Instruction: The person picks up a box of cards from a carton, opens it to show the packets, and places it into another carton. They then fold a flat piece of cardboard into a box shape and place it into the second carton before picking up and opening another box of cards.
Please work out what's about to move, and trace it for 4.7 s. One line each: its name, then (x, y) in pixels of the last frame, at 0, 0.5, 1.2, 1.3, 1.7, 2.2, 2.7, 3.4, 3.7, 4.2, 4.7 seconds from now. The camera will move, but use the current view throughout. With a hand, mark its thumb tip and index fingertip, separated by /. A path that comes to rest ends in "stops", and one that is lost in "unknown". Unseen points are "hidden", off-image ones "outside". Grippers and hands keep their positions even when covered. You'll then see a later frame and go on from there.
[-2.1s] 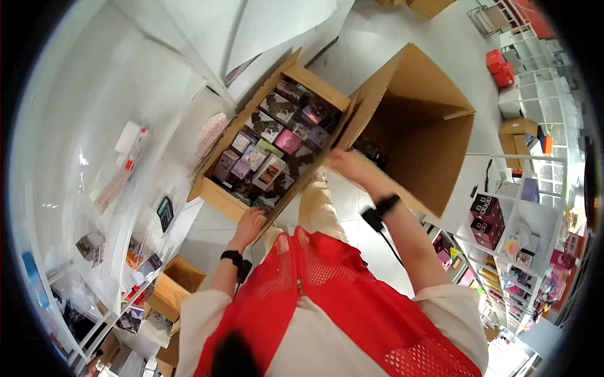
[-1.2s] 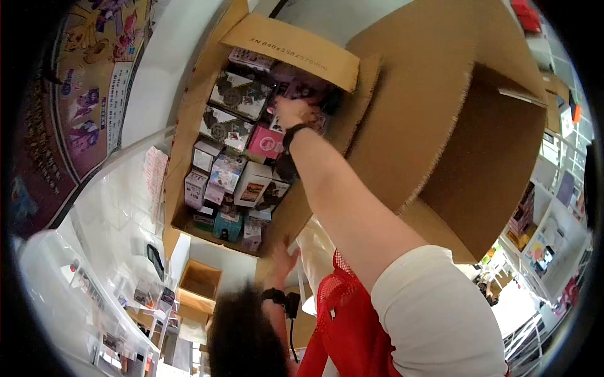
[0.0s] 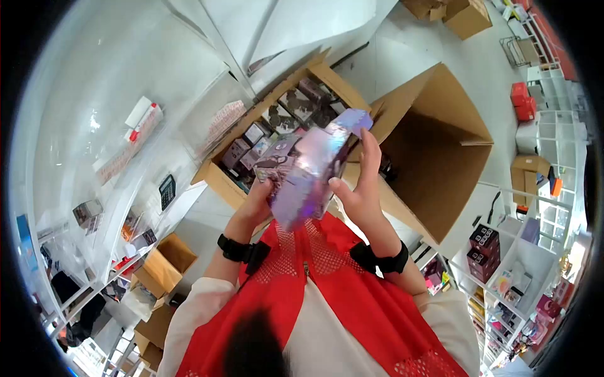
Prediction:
purple holographic card box: (307, 170) (295, 219) (278, 230) (276, 230) (281, 227) (276, 233) (278, 232) (278, 255) (280, 252) (266, 244) (268, 262)
left hand: (270, 178)/(290, 162) (278, 221)/(265, 169) (248, 236)/(273, 202) (233, 232)/(267, 197) (243, 236)/(270, 200) (262, 249)/(267, 208) (255, 239)/(249, 200) (276, 265)/(233, 201) (260, 254)/(243, 207) (247, 248)/(244, 231) (248, 261)/(247, 245)
right hand: (326, 181)/(364, 132) (314, 263)/(343, 161) (294, 237)/(334, 159) (305, 231)/(330, 161) (322, 206)/(329, 168) (289, 263)/(344, 180) (299, 259)/(333, 170) (292, 276)/(317, 189) (306, 279)/(331, 186) (368, 324)/(401, 202) (304, 361)/(394, 276)

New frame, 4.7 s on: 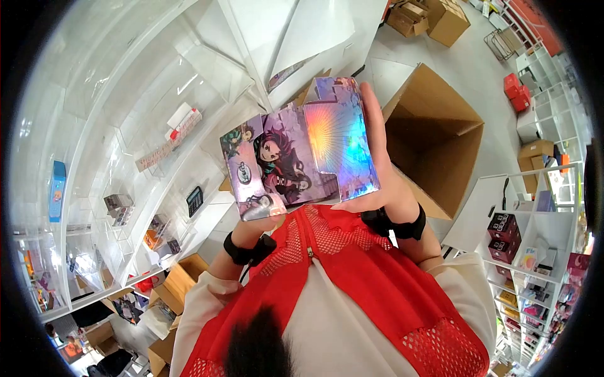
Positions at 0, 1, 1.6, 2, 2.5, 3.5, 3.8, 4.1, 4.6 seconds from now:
purple holographic card box: (297, 151) (308, 137) (293, 136) (281, 133) (286, 137) (325, 135) (317, 141) (320, 134) (323, 120)
left hand: (277, 206)/(277, 195) (300, 191)/(271, 145) (270, 159)/(264, 134) (243, 137)/(266, 130) (244, 148)/(266, 132) (297, 155)/(288, 139) (302, 159)/(293, 150) (296, 157)/(285, 147) (283, 155)/(279, 131)
right hand: (331, 211)/(360, 85) (322, 186)/(340, 85) (309, 176)/(310, 94) (291, 169)/(304, 94) (319, 134)/(325, 90) (340, 132)/(349, 110) (332, 142)/(352, 108) (333, 145)/(353, 104) (332, 157)/(369, 99)

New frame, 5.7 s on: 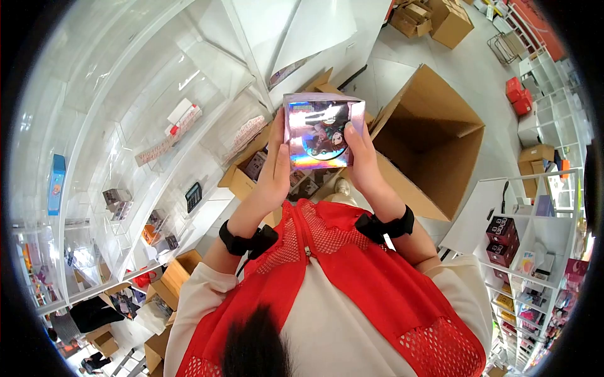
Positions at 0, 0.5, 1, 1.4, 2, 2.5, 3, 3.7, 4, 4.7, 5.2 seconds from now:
purple holographic card box: (323, 130) (306, 122) (303, 107) (301, 122) (299, 140) (281, 143) (284, 136) (297, 154) (301, 186) (286, 181) (284, 179)
left hand: (283, 143)/(280, 108) (286, 125)/(276, 104) (306, 134)/(260, 96) (297, 130)/(264, 99) (273, 120)/(296, 121) (250, 135)/(285, 129) (251, 122)/(272, 111) (298, 187)/(278, 131) (267, 209)/(287, 162) (243, 187)/(290, 154) (237, 187)/(278, 150)
right hand: (346, 125)/(341, 107) (335, 123)/(339, 105) (329, 111)/(320, 111) (324, 121)/(321, 123) (316, 108)/(312, 103) (308, 125)/(297, 86) (303, 129)/(306, 82) (299, 124)/(278, 93) (306, 148)/(270, 124) (339, 207)/(335, 191) (336, 206)/(337, 200)

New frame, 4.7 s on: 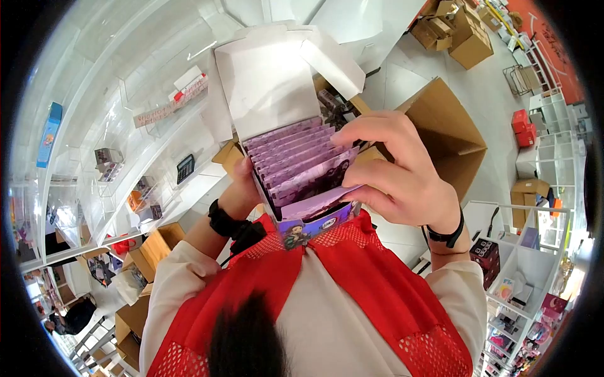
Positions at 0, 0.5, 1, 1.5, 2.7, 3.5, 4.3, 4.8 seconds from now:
purple holographic card box: (297, 160) (295, 158) (297, 159) (304, 167) (323, 156) (320, 162) (422, 152) (414, 169)
left hand: (248, 160)/(300, 135) (243, 159)/(289, 128) unknown
right hand: (353, 194)/(356, 176) (347, 193)/(352, 186) (349, 197)/(356, 192) (345, 205)/(358, 198) (349, 161)/(345, 111) (339, 198)/(361, 138) (442, 153)/(441, 153) (418, 164)/(426, 176)

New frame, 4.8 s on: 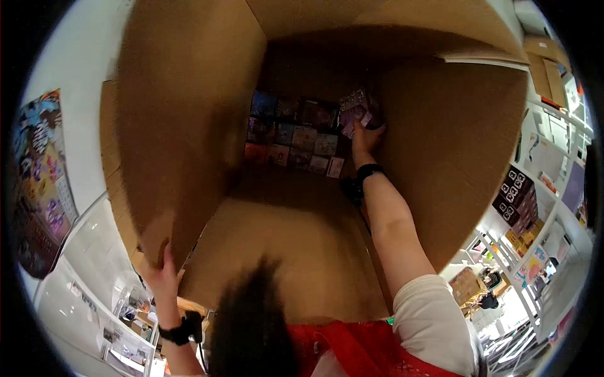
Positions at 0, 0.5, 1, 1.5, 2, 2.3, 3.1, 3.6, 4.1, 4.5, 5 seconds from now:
purple holographic card box: (359, 112) (353, 87) (351, 89) (350, 90) (350, 90) (350, 90) hidden hidden hidden hidden hidden
white marker with red cap: (81, 292) (81, 292) (81, 292) (81, 292) (81, 292) (81, 292) (81, 292) (81, 295) (76, 301) (98, 317) (141, 362)
left hand: (165, 246)/(157, 240) (146, 274)/(137, 272) (141, 278)/(134, 274) (165, 243)/(160, 235) (195, 285)/(188, 268) (179, 330)/(179, 323) (261, 342)/(263, 343) (272, 348)/(272, 347) (250, 369)/(250, 366) (132, 349)/(131, 346) (93, 319)/(96, 318)
right hand: (355, 115)/(384, 123) (347, 94)/(359, 91) (346, 95)/(357, 84) (308, 176)/(305, 165) (254, 319)/(261, 304) (278, 320)/(296, 301) (101, 321)/(88, 317) (85, 305)/(78, 293) (77, 303)/(76, 303) (103, 328)/(106, 326) (147, 369)/(138, 359)

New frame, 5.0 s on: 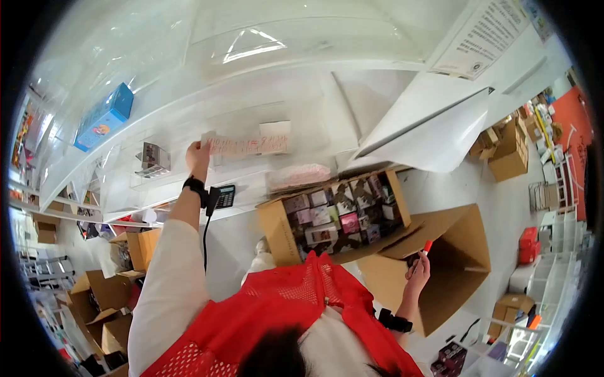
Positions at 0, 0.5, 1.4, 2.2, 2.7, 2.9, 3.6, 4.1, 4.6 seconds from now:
white marker with red cap: (423, 254) (354, 268) (202, 276) (169, 339) (125, 296) (116, 275) (127, 294) (134, 329) (166, 366)
small dark purple display box: (169, 218) (169, 218) (169, 218) (168, 220) (135, 263) (120, 277) (138, 308) (216, 255) (169, 223)
left hand: (208, 141)/(201, 143) (205, 96)/(211, 95) (198, 284)/(195, 271) (169, 340)/(169, 338) (128, 296)/(128, 291) (115, 283)/(118, 272) (135, 310)/(129, 289) (139, 331)/(138, 324) (168, 366)/(170, 364)
right hand: (419, 259)/(417, 253) (349, 276)/(347, 269) (193, 284)/(188, 274) (169, 226)/(171, 219) (134, 254)/(134, 250) (119, 267)/(119, 262) (154, 324)/(148, 319) (220, 253)/(220, 251) (172, 227)/(175, 217)

